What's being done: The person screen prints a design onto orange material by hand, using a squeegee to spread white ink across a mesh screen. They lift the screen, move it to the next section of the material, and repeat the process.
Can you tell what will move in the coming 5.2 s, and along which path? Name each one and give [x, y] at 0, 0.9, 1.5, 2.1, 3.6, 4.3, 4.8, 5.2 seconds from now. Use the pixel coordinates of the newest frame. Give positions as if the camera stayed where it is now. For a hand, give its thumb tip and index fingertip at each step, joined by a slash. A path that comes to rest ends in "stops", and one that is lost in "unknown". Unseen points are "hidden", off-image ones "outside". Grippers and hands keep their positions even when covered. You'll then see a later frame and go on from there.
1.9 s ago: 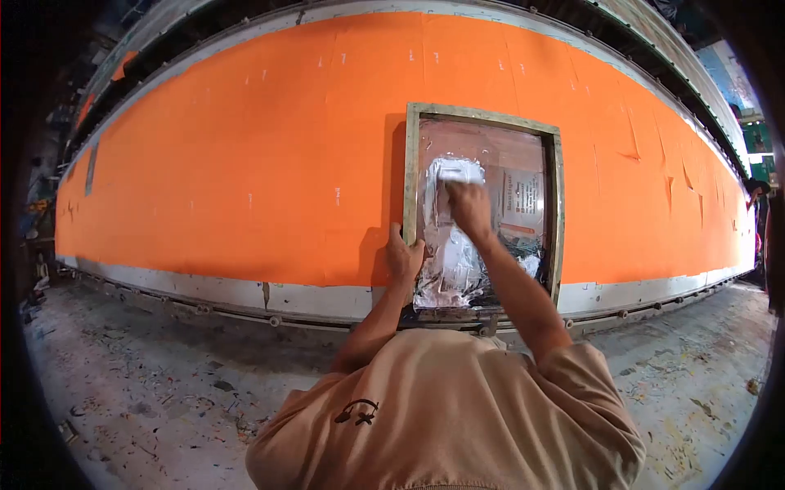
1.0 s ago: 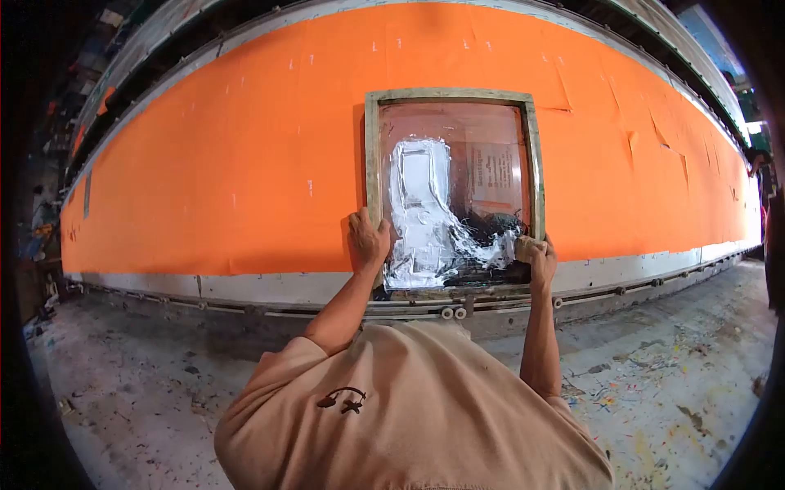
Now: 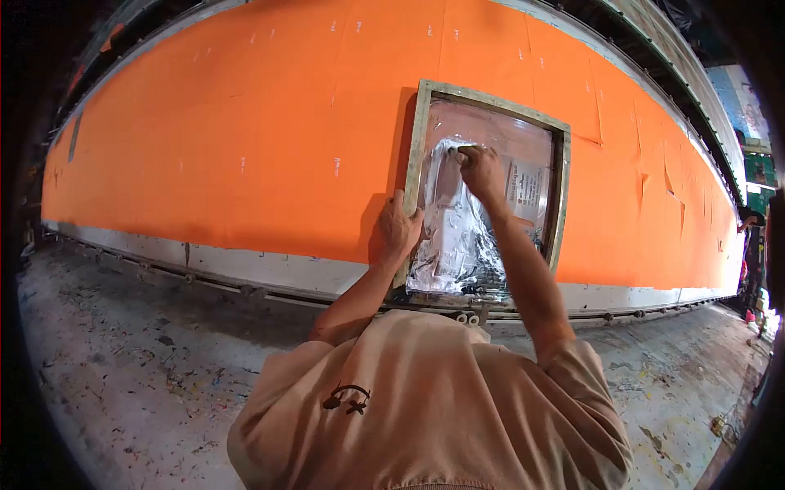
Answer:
wooden-framed mesh printing screen: [485, 195] [574, 215] [568, 203] [575, 214] [569, 211] [570, 211] [573, 221] [614, 217]
small wooden squeegee: [459, 156] [608, 272] [556, 170] [553, 198] [561, 191] [543, 234] [566, 251] [641, 253]
left hand: [418, 210]/[402, 196] [519, 225]/[507, 211] [519, 228]/[505, 215] [526, 230]/[510, 214] [517, 235]/[504, 222] [518, 235]/[505, 223] [522, 234]/[512, 224] [577, 229]/[566, 217]
right hand: [463, 158]/[459, 150] [615, 273]/[610, 265] [560, 174]/[557, 165] [556, 205]/[551, 194] [562, 196]/[560, 189] [547, 241]/[542, 229] [565, 256]/[566, 245] [649, 250]/[642, 253]

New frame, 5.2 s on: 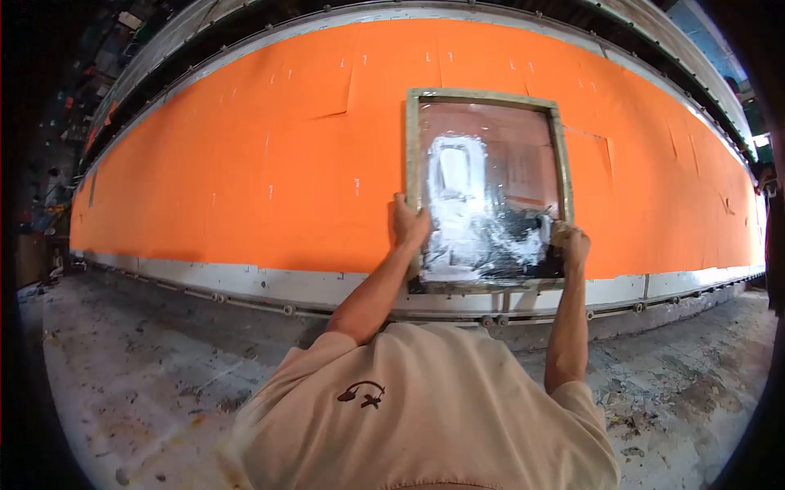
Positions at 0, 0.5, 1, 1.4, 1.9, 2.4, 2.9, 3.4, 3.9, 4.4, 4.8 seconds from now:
wooden-framed mesh printing screen: [488, 186] [489, 198] [486, 188] [484, 191] [533, 190] [569, 203] [566, 192] [565, 197] [571, 203] [585, 217] [585, 215]
small wooden squeegee: [561, 233] [552, 262] [458, 181] [452, 164] [594, 245] [618, 256] [546, 174] [552, 172] [616, 247] [628, 258] [587, 233]
left hand: [423, 208]/[407, 197] [421, 228]/[406, 216] [426, 224]/[408, 214] [422, 228]/[407, 215] [472, 215]/[456, 206] [513, 230]/[501, 217] [516, 231]/[500, 220] [517, 230]/[503, 220] [523, 221]/[506, 215] [532, 241]/[520, 231] [539, 244]/[525, 236]
right hand: [573, 226]/[563, 232] [561, 257]/[559, 250] [460, 190]/[453, 177] [460, 166]/[452, 162] [606, 240]/[599, 243] [626, 250]/[622, 244] [551, 183]/[543, 173] [551, 175]/[547, 171] [624, 242]/[620, 248] [632, 259]/[629, 250] [589, 239]/[584, 232]

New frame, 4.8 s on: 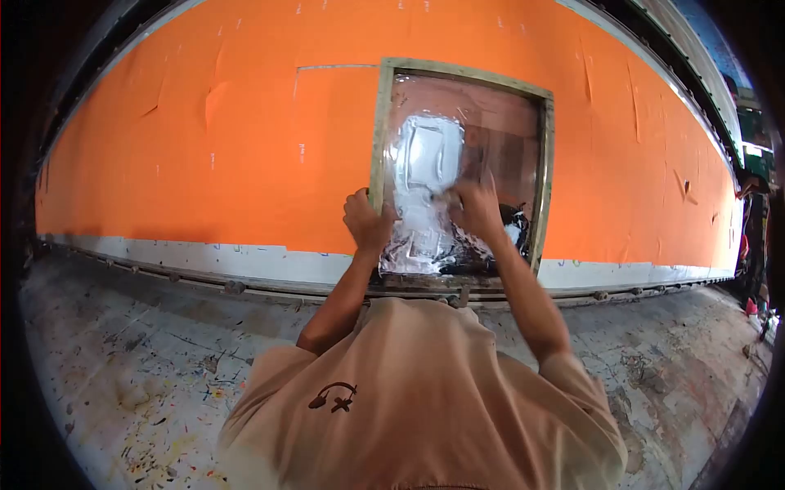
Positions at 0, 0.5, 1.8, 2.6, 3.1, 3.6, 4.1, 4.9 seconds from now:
wooden-framed mesh printing screen: [461, 173] [458, 168] [555, 188] [559, 188] [584, 192] [613, 208] [615, 201] [619, 206]
small wooden squeegee: [451, 198] [433, 176] [579, 245] [539, 148] [612, 238] [634, 250] [608, 169] [617, 233]
left hand: [386, 203]/[366, 191] [387, 198]/[372, 186] [494, 210]/[480, 195] [500, 207]/[487, 197] [537, 199]/[523, 187] [567, 214]/[561, 202] [573, 220]/[564, 209] [580, 221]/[571, 211]
right hand: [454, 206]/[448, 196] [437, 183]/[430, 173] [581, 250]/[587, 241] [538, 149]/[536, 141] [618, 239]/[613, 239] [638, 251]/[635, 249] [608, 176]/[604, 170] [617, 235]/[619, 226]

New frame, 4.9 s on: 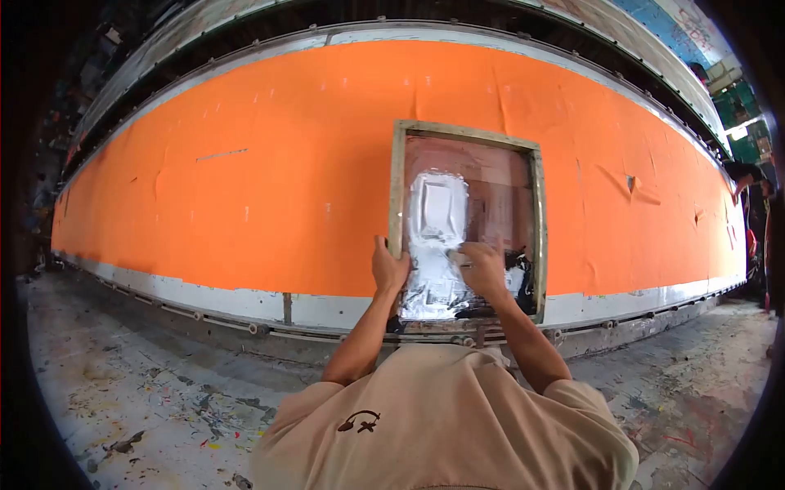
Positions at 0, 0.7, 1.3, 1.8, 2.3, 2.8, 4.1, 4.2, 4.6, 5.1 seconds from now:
wooden-framed mesh printing screen: [467, 224] [546, 233] [544, 216] [538, 211] [540, 215] [549, 218] [602, 220] [602, 221] [605, 227] [639, 229]
small wooden squeegee: [460, 257] [593, 281] [595, 288] [552, 250] [528, 236] [584, 261] [585, 201] [586, 227] [588, 213] [663, 256]
left hand: [404, 251]/[388, 242] [487, 254]/[473, 242] [496, 259]/[483, 250] [498, 255]/[478, 240] [494, 248]/[479, 234] [498, 239]/[484, 229] [567, 251]/[557, 242] [566, 250]/[556, 241] [568, 252]/[556, 243] [605, 238]/[596, 228]
right hand: [463, 259]/[462, 247] [598, 282]/[597, 273] [600, 286]/[594, 279] [558, 252]/[553, 244] [534, 237]/[527, 232] [586, 260]/[587, 252] [589, 206]/[588, 205] [587, 230]/[587, 229] [591, 221]/[588, 215] [668, 254]/[664, 257]

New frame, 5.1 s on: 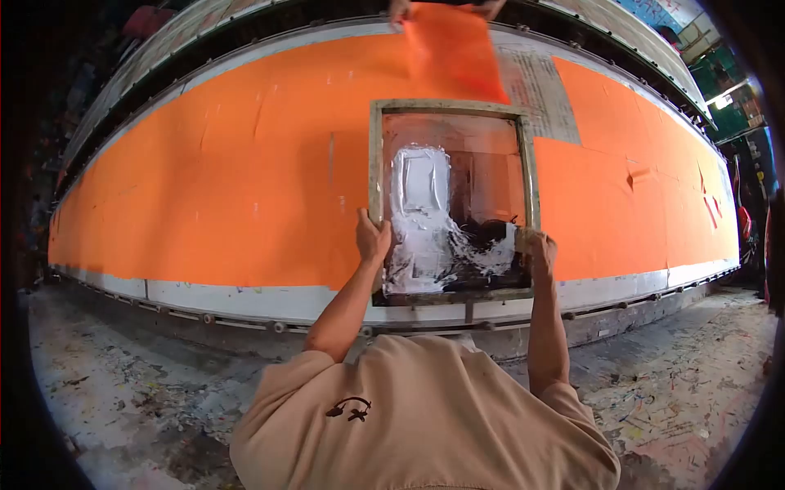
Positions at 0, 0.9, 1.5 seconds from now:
wooden-framed mesh printing screen: [454, 201] [481, 204] [480, 206]
small wooden squeegee: [526, 240] [456, 175] [448, 191]
left hand: [384, 220]/[367, 208] [419, 240]/[401, 226] [425, 241]/[408, 231]
right hand: [535, 237]/[529, 242] [457, 183]/[456, 184] [454, 201]/[449, 190]

